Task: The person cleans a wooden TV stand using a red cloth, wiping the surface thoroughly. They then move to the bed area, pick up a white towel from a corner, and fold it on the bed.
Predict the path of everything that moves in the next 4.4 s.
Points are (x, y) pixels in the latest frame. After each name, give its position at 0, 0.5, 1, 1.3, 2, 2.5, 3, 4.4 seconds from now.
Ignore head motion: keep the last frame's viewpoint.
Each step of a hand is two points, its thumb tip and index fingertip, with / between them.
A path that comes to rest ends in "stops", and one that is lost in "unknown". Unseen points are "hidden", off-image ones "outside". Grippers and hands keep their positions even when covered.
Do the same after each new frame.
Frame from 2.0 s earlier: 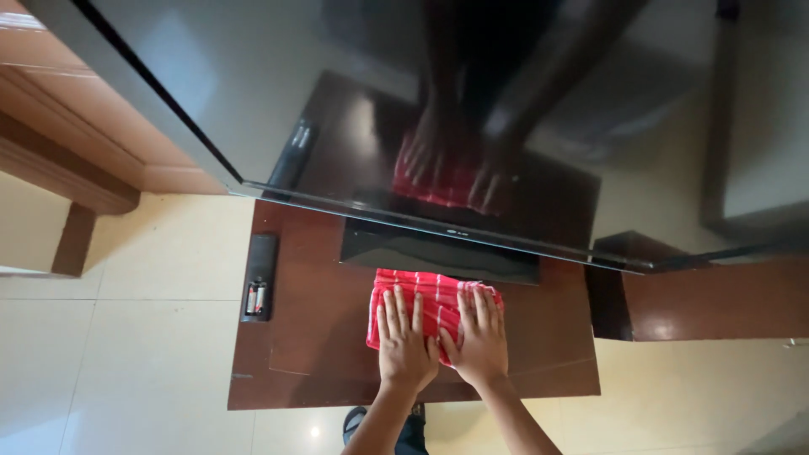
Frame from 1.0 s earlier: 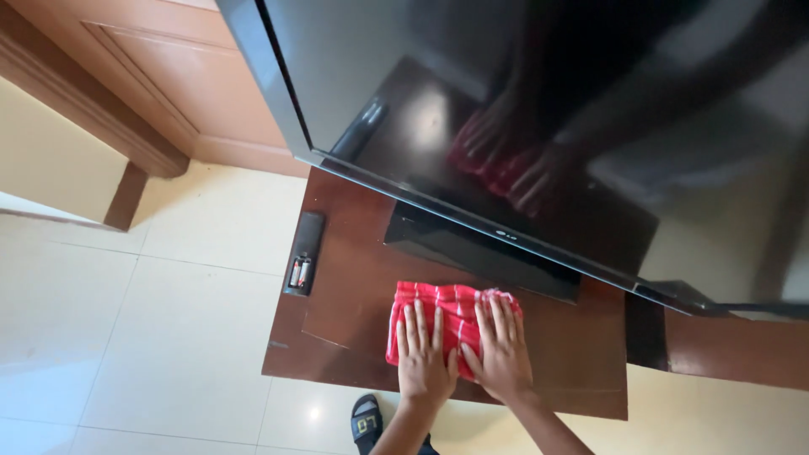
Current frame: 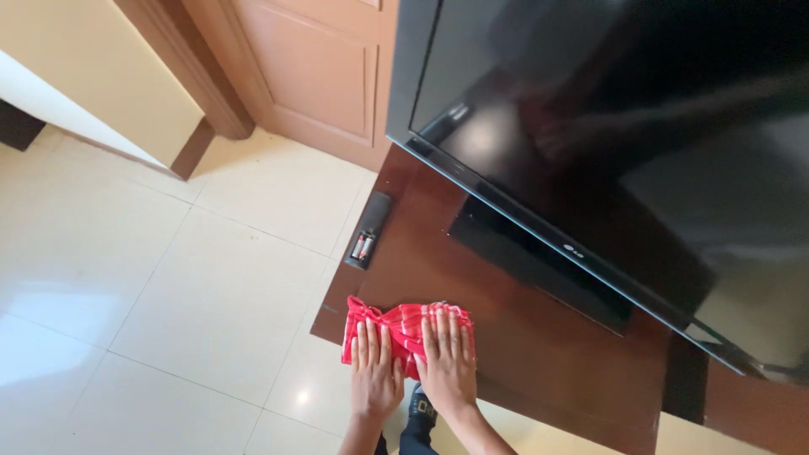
red checked cloth: (406, 336) (405, 334) (417, 329) (431, 347) (451, 315) (458, 312) (539, 308) (539, 308)
black remote control with exposed batteries: (368, 230) (368, 230) (368, 230) (368, 230) (368, 230) (368, 230) (368, 230) (328, 50)
left hand: (398, 357)/(383, 326) (400, 354)/(386, 325) (399, 354)/(400, 324) (415, 355)/(416, 318) (442, 344)/(434, 306) (456, 347)/(448, 303) (415, 274)/(416, 242) (401, 240)/(394, 203)
right hand: (416, 353)/(429, 315) (422, 352)/(424, 312) (429, 340)/(448, 303) (436, 353)/(459, 313) (460, 336)/(486, 293) (469, 340)/(492, 299) (452, 271)/(463, 245) (418, 177)/(417, 142)

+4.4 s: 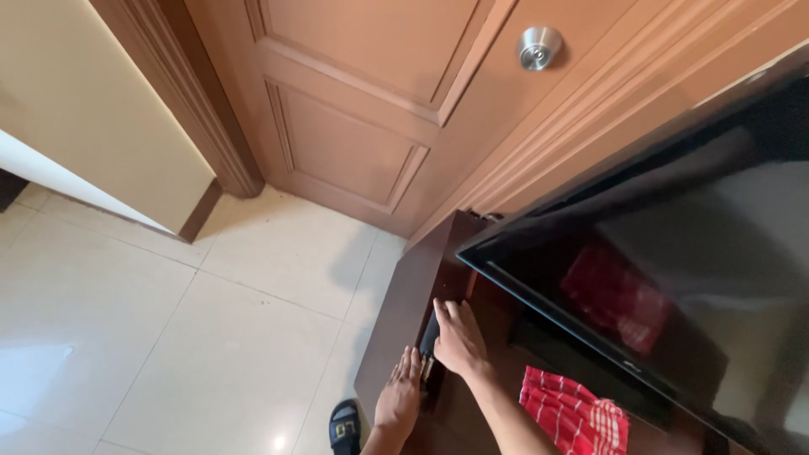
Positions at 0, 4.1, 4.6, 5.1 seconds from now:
black remote control with exposed batteries: (430, 346) outside outside hidden
right hand: (443, 334)/(440, 297) outside unknown

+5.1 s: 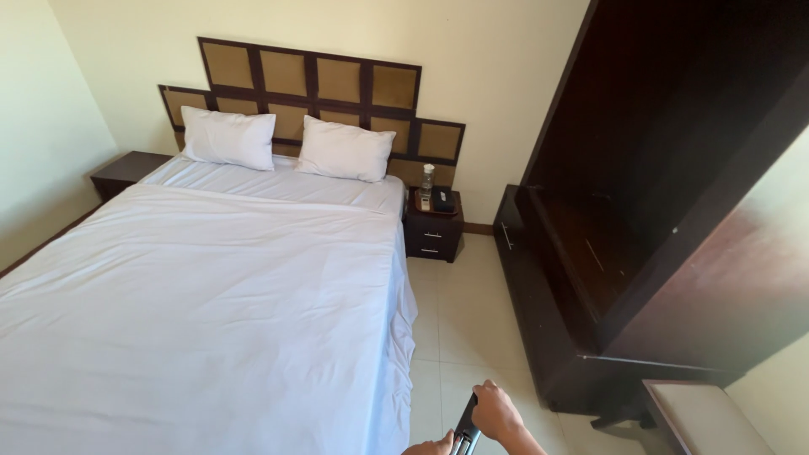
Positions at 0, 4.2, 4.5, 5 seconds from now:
black remote control with exposed batteries: (466, 427) (528, 208) (531, 189) (530, 175)
right hand: (481, 407)/(476, 395) (545, 203)/(544, 203) (548, 193)/(546, 193) (546, 172)/(547, 174)

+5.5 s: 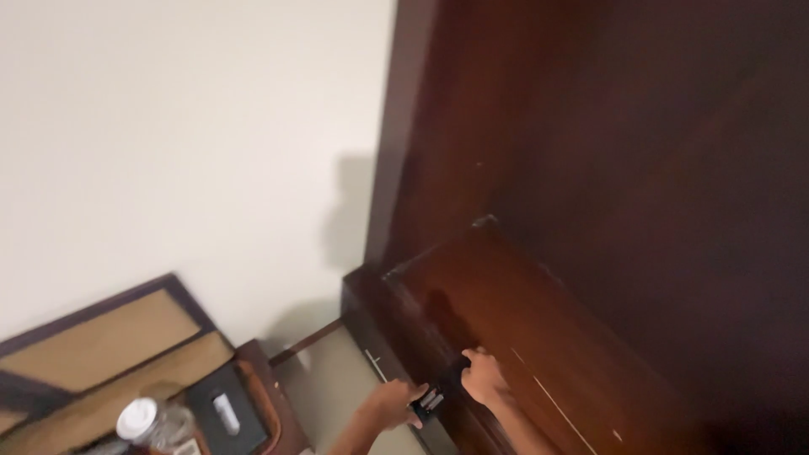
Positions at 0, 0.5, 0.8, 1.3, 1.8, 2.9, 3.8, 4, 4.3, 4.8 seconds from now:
black remote control with exposed batteries: (439, 391) (387, 389) (355, 406) (303, 418) (263, 394) (221, 393) stops
left hand: (418, 430)/(425, 386) (389, 438)/(378, 409) (362, 454)/(335, 423) outside/(278, 449) (264, 437)/(246, 424) (214, 424)/(202, 420) (271, 320)/(267, 307) (280, 306)/(268, 278) (272, 318)/(255, 279) (271, 427)/(242, 375)
right hand: (471, 369)/(466, 350) (389, 354)/(375, 344) (349, 374)/(333, 365) (281, 393)/(263, 386) (241, 378)/(226, 378) (225, 346)/(207, 349) (332, 263)/(307, 259) (353, 246)/(324, 227) (360, 258)/(332, 230) (366, 363)/(360, 282)

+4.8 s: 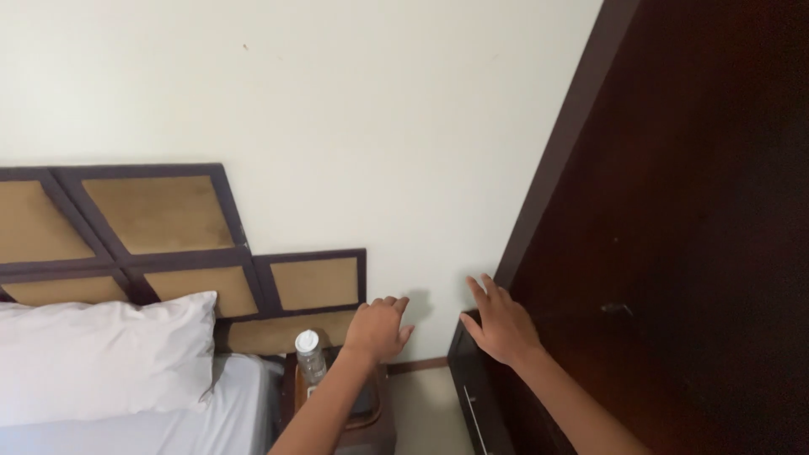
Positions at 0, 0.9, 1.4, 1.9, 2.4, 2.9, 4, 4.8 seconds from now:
left hand: (410, 328)/(403, 300) outside outside outside outside unknown
right hand: (464, 315)/(473, 275) outside outside outside outside unknown

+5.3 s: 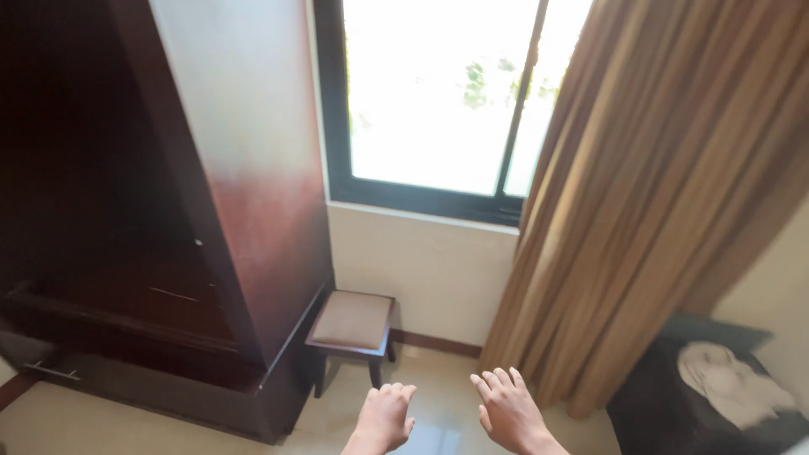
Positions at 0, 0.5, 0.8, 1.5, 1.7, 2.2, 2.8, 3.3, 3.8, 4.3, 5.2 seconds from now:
left hand: (413, 424)/(411, 396) (448, 443)/(453, 411) outside/(498, 450) outside outside outside outside outside outside unknown
right hand: (485, 409)/(477, 375) outside/(530, 425) outside outside outside outside outside outside unknown

